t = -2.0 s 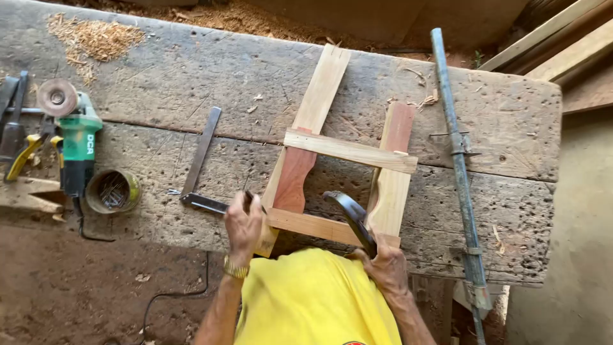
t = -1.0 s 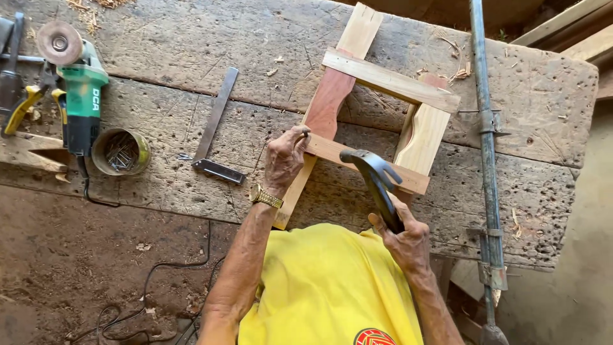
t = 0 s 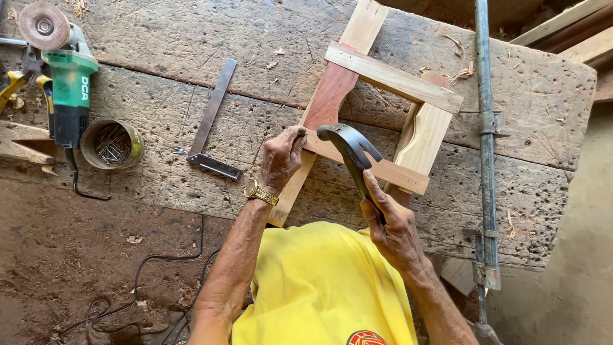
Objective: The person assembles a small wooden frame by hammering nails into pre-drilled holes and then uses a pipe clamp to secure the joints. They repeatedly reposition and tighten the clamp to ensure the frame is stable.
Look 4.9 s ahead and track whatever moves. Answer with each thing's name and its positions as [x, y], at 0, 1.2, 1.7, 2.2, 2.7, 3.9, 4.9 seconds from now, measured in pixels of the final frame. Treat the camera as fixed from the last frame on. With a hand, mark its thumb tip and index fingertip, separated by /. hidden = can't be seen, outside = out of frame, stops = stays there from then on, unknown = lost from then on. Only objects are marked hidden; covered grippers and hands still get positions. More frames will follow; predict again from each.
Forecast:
claw hammer: [358, 165] [362, 163] [370, 168] [363, 169] [347, 162] [438, 242] [452, 206]
small metal nail punch: [303, 133] [298, 133] [307, 133] [307, 133] hidden [390, 160] [395, 158]
left hand: [303, 135]/[306, 133] [303, 135]/[302, 133] [311, 135]/[311, 133] [311, 135]/[312, 132] [309, 139]/[312, 124] [390, 166]/[394, 161] [391, 162]/[398, 154]
right hand: [366, 205]/[364, 175] [369, 204]/[369, 175] [376, 210]/[379, 179] [369, 208]/[370, 178] [361, 202]/[363, 179] [424, 274]/[443, 253] [441, 247]/[466, 222]

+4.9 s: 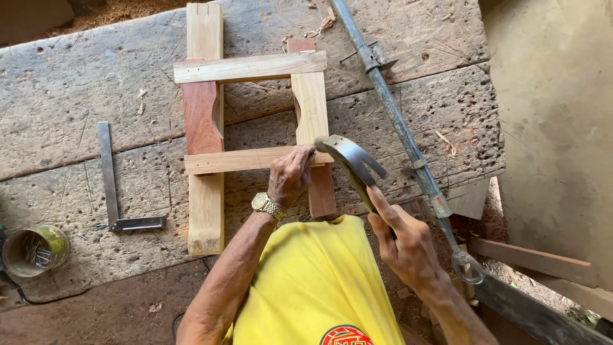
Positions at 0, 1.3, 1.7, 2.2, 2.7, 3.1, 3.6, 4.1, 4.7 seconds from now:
claw hammer: [359, 177] [348, 183] [365, 185] [398, 191] [380, 184] [376, 189] [358, 189] [355, 195] [345, 183]
small wooden frame: [255, 113] [251, 120] [249, 132] [238, 139] stops
small metal nail punch: [311, 150] [273, 125] [271, 135] [293, 137] [316, 161] [312, 159] [312, 159] [309, 163] [305, 167]
left hand: [310, 155]/[313, 145] [274, 138]/[266, 139] [269, 154]/[265, 149] [302, 142]/[302, 144] [316, 168]/[319, 162] [313, 166]/[312, 161] [312, 166]/[316, 160] [308, 170]/[315, 157] [305, 173]/[307, 171]
right hand: [369, 220]/[372, 188] [337, 206]/[351, 207] [353, 213]/[365, 218] [379, 214]/[388, 225] [370, 219]/[375, 229] [381, 234]/[392, 200] [372, 235]/[370, 203] [372, 237]/[366, 209] [360, 228]/[357, 197]

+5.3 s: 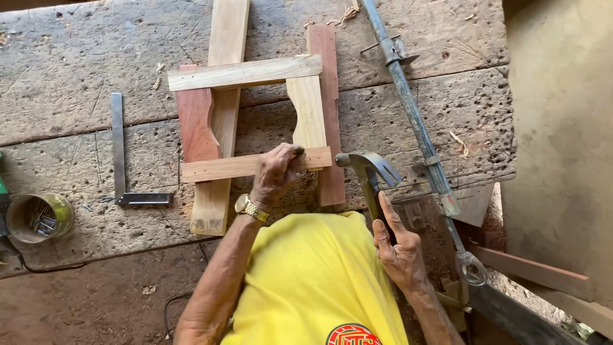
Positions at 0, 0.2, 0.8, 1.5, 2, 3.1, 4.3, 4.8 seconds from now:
claw hammer: [370, 186] [365, 180] [353, 182] [388, 163] [377, 169] [358, 141] [320, 89] [354, 113]
small wooden frame: [251, 119] [251, 119] [251, 119] [235, 118] [242, 134] stops
small metal nail punch: [299, 150] [302, 153] [306, 157] [278, 101] [296, 118] [289, 83] [291, 86] [267, 76]
left hand: [300, 155]/[301, 148] [306, 158]/[305, 152] [303, 162]/[307, 154] [281, 107]/[282, 111] [295, 127]/[289, 123] [297, 86]/[297, 85] [298, 89]/[299, 89] [280, 78]/[278, 79]
right hand: [374, 227]/[381, 195] [368, 222]/[374, 190] [365, 231]/[366, 199] [385, 199]/[410, 164] [371, 200]/[381, 180] [359, 176]/[367, 157] [351, 145]/[339, 113] [363, 162]/[366, 127]

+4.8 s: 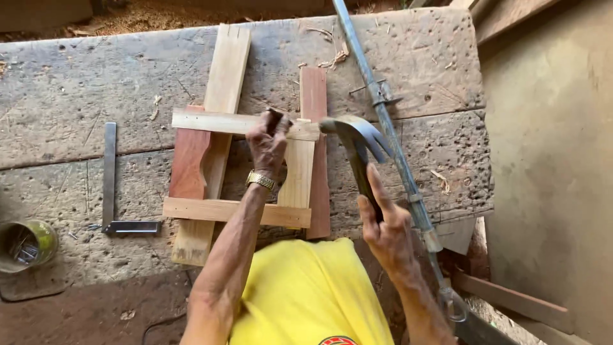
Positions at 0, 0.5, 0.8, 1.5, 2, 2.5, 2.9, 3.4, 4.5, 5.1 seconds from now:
claw hammer: [359, 158] [389, 163] [396, 147] [374, 120] [364, 138] [378, 212] [307, 196] stops
small wooden frame: [242, 168] [242, 168] [242, 168] [242, 168] [242, 168] [242, 168] [262, 178] [263, 163] [245, 139] [270, 144]
small metal nail punch: [276, 114] [305, 116] [307, 120] [307, 120] [303, 128] [154, 209] [107, 246] [111, 243] stops
left hand: [286, 116]/[284, 116] [311, 120]/[310, 118] [313, 122]/[312, 121] [310, 125]/[310, 127] [306, 129]/[308, 129] [174, 202]/[169, 200] [116, 243]/[102, 246] [211, 224]/[191, 197] [162, 166]/[139, 144] [181, 143]/[196, 136]
right hand: [364, 200]/[368, 169] [375, 205]/[380, 180] [368, 198]/[372, 172] [358, 173]/[352, 143] [354, 175]/[351, 150] [365, 228]/[372, 215] [294, 243]/[287, 207] [317, 217]/[337, 190] [308, 150]/[338, 128] [337, 143]/[351, 131]

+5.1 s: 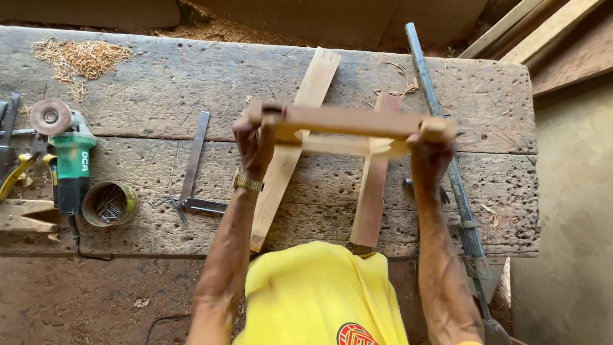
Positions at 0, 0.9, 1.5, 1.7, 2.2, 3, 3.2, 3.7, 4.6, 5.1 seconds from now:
claw hammer: [439, 195] [439, 195] [439, 195] [439, 195] [439, 195] [410, 190] [413, 200] [281, 206] [220, 197] [223, 211]
small wooden frame: [343, 129] [393, 183] [354, 211] [352, 205] [342, 174] [342, 172] [334, 169] [338, 166] [339, 171] [335, 167]
left hand: [273, 115]/[284, 111] [280, 168]/[280, 143] [186, 172]/[243, 155] [234, 191]/[235, 152] [318, 118]/[297, 121] [225, 187]/[199, 181] [275, 186]/[243, 169] [269, 206]/[250, 182] stops
right hand: [408, 136]/[422, 127] [519, 210]/[515, 201] [460, 292]/[479, 238] [434, 269]/[486, 209] [369, 165]/[412, 153] [421, 191]/[436, 203] [419, 220]/[439, 223] [347, 223]/[352, 207] [314, 186]/[329, 190] [303, 191]/[324, 193]

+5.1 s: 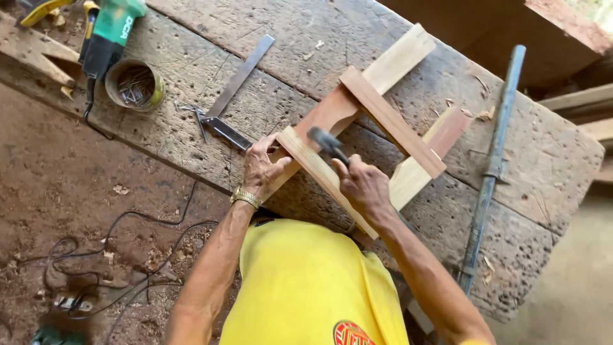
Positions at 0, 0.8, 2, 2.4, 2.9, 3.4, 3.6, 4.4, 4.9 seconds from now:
claw hammer: [335, 151] [443, 228] [451, 219] [447, 226] [447, 227] [462, 235] [466, 227] [514, 180] [351, 63]
small wooden frame: [362, 151] [383, 134] [419, 127] [450, 116] [461, 108] [396, 140] [382, 140] [372, 125] [368, 142]
left hand: [293, 160]/[282, 132] [371, 172]/[368, 167] [435, 141]/[418, 115] [471, 117]/[451, 109] [488, 108]/[469, 99] [378, 133]/[363, 132] [346, 147]/[337, 142] [327, 145]/[319, 153] [348, 167]/[333, 168]
right hand: [337, 162]/[353, 173] [434, 226]/[438, 236] [432, 225]/[444, 242] [430, 231]/[443, 247] [431, 231]/[444, 247] [435, 234]/[449, 247] [433, 233]/[448, 243] [417, 203]/[418, 183] [364, 128]/[354, 103]

